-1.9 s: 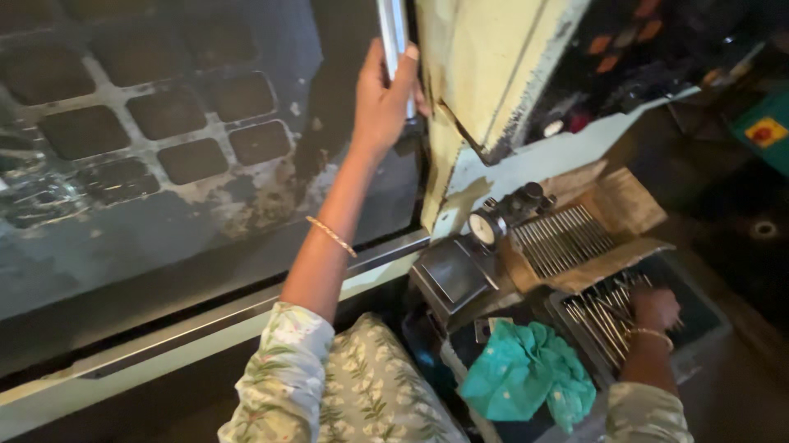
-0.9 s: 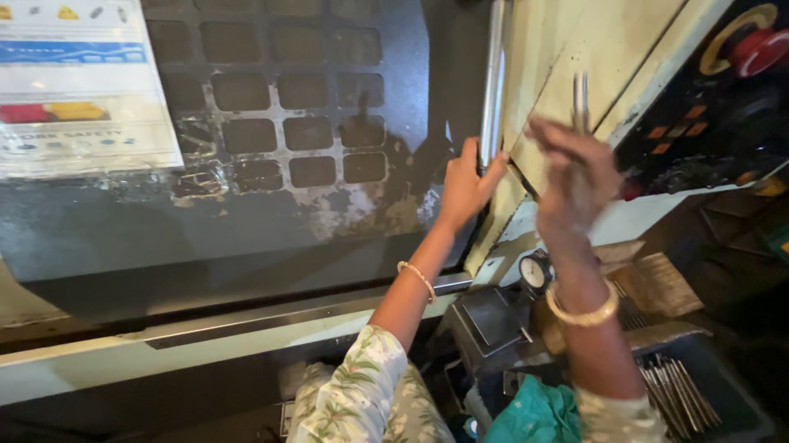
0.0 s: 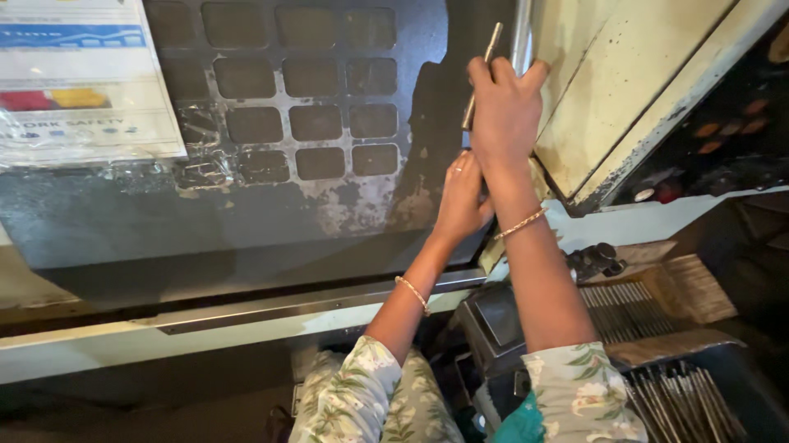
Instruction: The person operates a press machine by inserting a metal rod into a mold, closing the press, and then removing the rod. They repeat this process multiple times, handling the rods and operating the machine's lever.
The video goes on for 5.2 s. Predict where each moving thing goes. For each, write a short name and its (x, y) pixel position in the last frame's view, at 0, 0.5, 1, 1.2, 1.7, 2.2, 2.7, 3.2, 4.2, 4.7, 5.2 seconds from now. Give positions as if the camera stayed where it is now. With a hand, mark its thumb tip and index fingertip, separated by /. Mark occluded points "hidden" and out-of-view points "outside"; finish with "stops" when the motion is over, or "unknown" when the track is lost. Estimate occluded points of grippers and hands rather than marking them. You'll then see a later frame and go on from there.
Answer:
slim metal rod: (482, 76) (484, 76) (482, 76) (480, 78) (414, 145) (422, 145) (432, 141) (476, 106) (529, 90) stops
left hand: (498, 191)/(490, 154) (485, 194)/(486, 151) (440, 152)/(437, 118) (441, 159)/(445, 124) (439, 169)/(447, 128) (432, 169)/(447, 138) (436, 167)/(443, 138) (444, 158)/(448, 123) (440, 161)/(445, 127) stops
right hand: (484, 86)/(475, 72) (484, 83)/(476, 70) (484, 91)/(474, 74) (473, 80)/(473, 69) (407, 156)/(399, 142) (413, 156)/(407, 144) (419, 146)/(414, 143) (460, 103)/(455, 102) (492, 93)/(512, 88) (492, 97)/(497, 100) (492, 97)/(496, 101)

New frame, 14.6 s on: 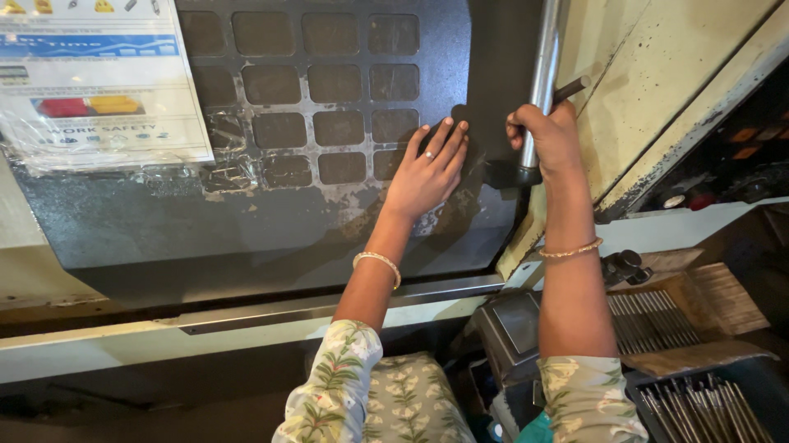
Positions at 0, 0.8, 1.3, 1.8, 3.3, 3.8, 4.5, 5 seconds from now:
dark sliding machine door with grid window and steel handle: (279, 129) (279, 129) (279, 129) (279, 129) (155, 136) outside outside outside
slim metal rod: (552, 98) (553, 97) (553, 96) (559, 113) (525, 313) (439, 275) (320, 198) (288, 156)
left hand: (456, 166)/(461, 138) (455, 165)/(460, 137) (456, 167)/(461, 138) (473, 144)/(472, 133) (454, 130)/(441, 129) (319, 129)/(303, 132) (160, 115)/(131, 136) (163, 119)/(155, 140)
right hand: (517, 110)/(515, 119) (518, 110)/(514, 120) (517, 110)/(515, 118) (521, 112)/(532, 117) (499, 304)/(490, 290) (430, 284)/(430, 263) (312, 192)/(306, 183) (280, 136)/(280, 139)

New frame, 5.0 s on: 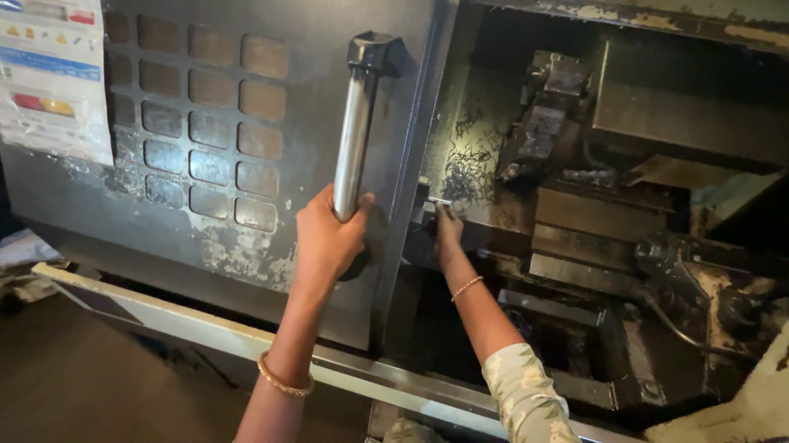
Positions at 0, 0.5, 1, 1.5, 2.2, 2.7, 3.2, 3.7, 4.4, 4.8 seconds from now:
dark sliding machine door with grid window and steel handle: (165, 156) (165, 156) (165, 156) (165, 156) (165, 156) (165, 156) (165, 156) (165, 156) (190, 159) (161, 149)
slim metal rod: (441, 219) (457, 220) (436, 201) (436, 205) (430, 196) (431, 196) (441, 197) (448, 203) (443, 199) (443, 199)
slim metal rod: (439, 201) (442, 208) (431, 212) (458, 217) (442, 217) (440, 217) (440, 217) (454, 225) (453, 254) (493, 351)
left hand: (370, 194)/(356, 208) (370, 195)/(358, 206) (376, 196)/(365, 205) (374, 196)/(361, 207) (370, 197)/(357, 204) (367, 199)/(352, 209) (370, 199)/(356, 202) (376, 197)/(363, 197) (385, 220)/(371, 218) (333, 205)/(331, 208)
right hand: (441, 199)/(439, 201) (474, 206)/(467, 203) (447, 197)/(448, 192) (447, 216)/(455, 210) (427, 229)/(450, 205) (424, 232)/(449, 207) (420, 229)/(451, 206) (442, 210)/(450, 203) (443, 245)/(443, 242) (487, 364)/(481, 349)

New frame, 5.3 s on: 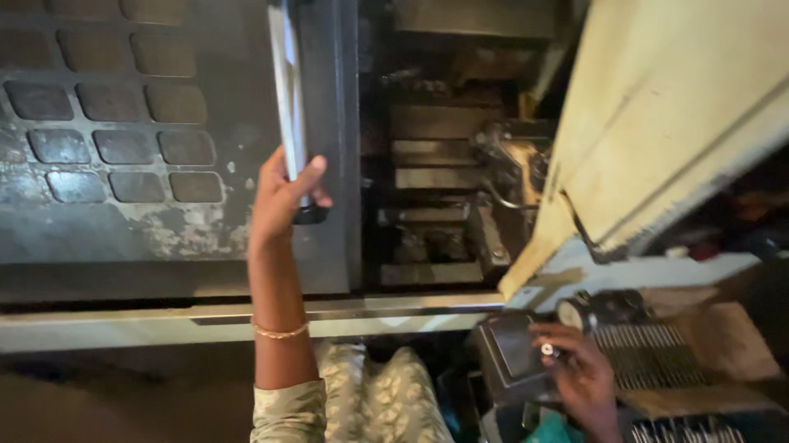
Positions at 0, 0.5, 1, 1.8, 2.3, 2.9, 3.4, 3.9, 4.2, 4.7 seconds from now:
dark sliding machine door with grid window and steel handle: (55, 145) (262, 146) (285, 143) (270, 137) stops
slim metal rod: (550, 353) (630, 339) (645, 283) outside (684, 435) (532, 348) (525, 341) (522, 337) (523, 336) (531, 330)
left hand: (324, 159)/(318, 153) (554, 163)/(535, 155) (582, 156)/(559, 157) (582, 154)/(561, 152) (571, 153)/(549, 153) (559, 155)/(534, 137) (558, 155)/(535, 138) (557, 154)/(535, 143) (556, 155)/(535, 141) (556, 153)/(532, 135)
right hand: (543, 358)/(542, 342) (626, 341)/(627, 320) (640, 288)/(646, 267) outside (665, 427)/(683, 422) (522, 344)/(531, 333) (512, 346)/(519, 343) (508, 347)/(515, 344) (509, 347)/(517, 339) (515, 343)/(524, 333)

